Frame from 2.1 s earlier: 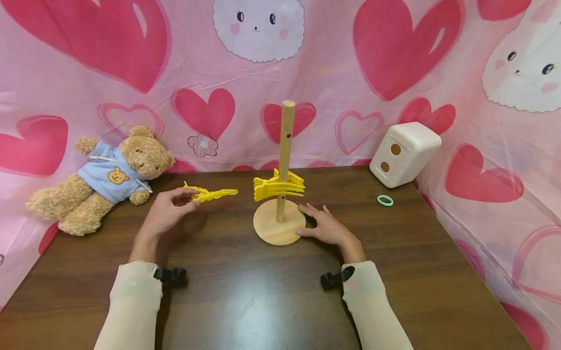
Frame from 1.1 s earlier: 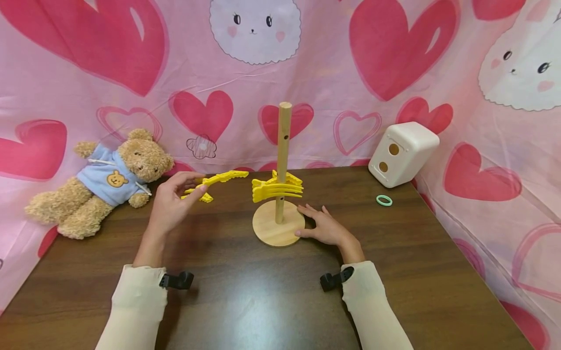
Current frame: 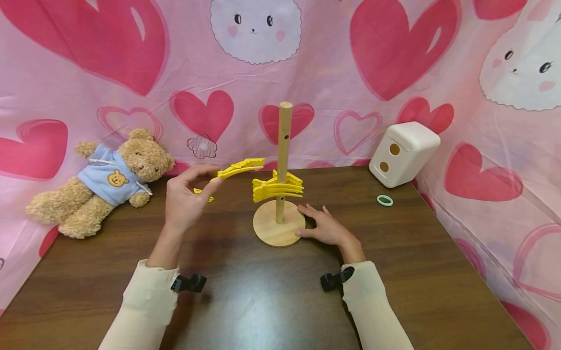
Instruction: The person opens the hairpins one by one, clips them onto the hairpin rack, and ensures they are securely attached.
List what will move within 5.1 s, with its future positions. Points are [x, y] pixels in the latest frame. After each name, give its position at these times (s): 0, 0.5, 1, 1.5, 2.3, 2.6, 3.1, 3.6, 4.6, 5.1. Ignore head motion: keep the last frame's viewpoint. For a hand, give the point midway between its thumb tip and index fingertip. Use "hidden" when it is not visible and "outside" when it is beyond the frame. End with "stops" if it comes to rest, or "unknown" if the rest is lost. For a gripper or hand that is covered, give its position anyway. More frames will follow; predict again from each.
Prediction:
yellow hair clip: [240, 167] [256, 174] [268, 176] [277, 177] stops
left hand: [218, 174] [233, 179] [249, 180] [258, 178] [263, 180] [262, 180] [259, 181] [243, 184] [184, 183] [167, 185]

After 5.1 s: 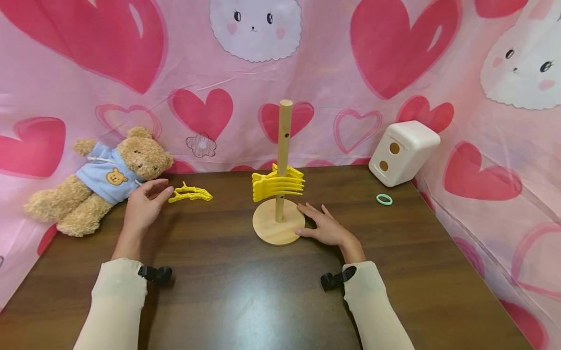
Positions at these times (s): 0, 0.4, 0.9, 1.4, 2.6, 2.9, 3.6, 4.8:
yellow hair clip: [188, 196] [188, 196] [188, 196] [190, 197] [200, 184] [208, 179] [224, 164] [267, 170]
left hand: [166, 184] [169, 190] [172, 194] [174, 201] [181, 190] [188, 183] [207, 172] [254, 177]

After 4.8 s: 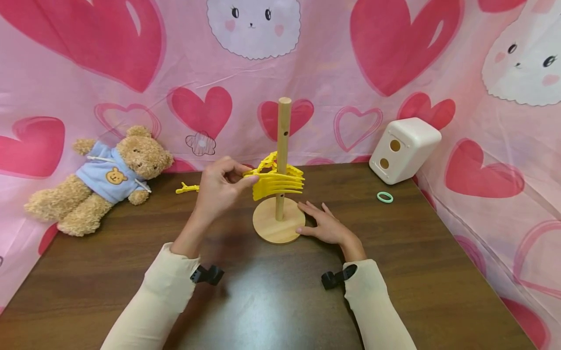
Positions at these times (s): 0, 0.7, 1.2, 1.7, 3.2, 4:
yellow hair clip: [266, 169] [275, 169] stops
left hand: [253, 176] [262, 173] [262, 173] [261, 175] [193, 171] [181, 175]

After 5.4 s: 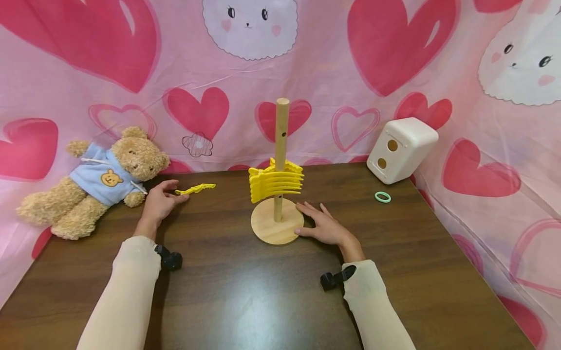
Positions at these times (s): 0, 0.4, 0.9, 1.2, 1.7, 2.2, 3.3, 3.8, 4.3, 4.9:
yellow hair clip: [195, 189] [196, 190] [196, 187] [197, 186] [199, 183] [202, 176] [214, 162] [227, 156] [241, 158] [262, 161]
left hand: [179, 190] [179, 194] [180, 190] [179, 188] [180, 185] [180, 178] [196, 167] [208, 162] [223, 164] [247, 166]

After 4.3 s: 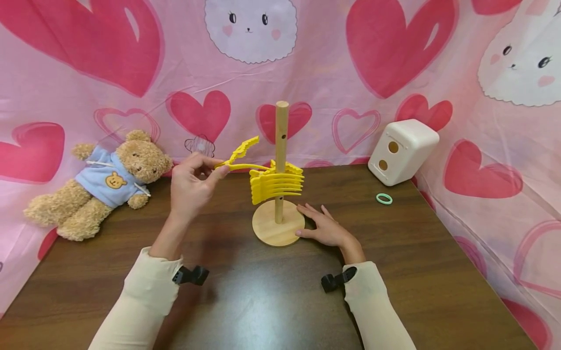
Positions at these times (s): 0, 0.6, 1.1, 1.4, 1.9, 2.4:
yellow hair clip: [241, 159] [261, 162] [273, 165] [276, 166] stops
left hand: [224, 166] [247, 168] [258, 169] stops

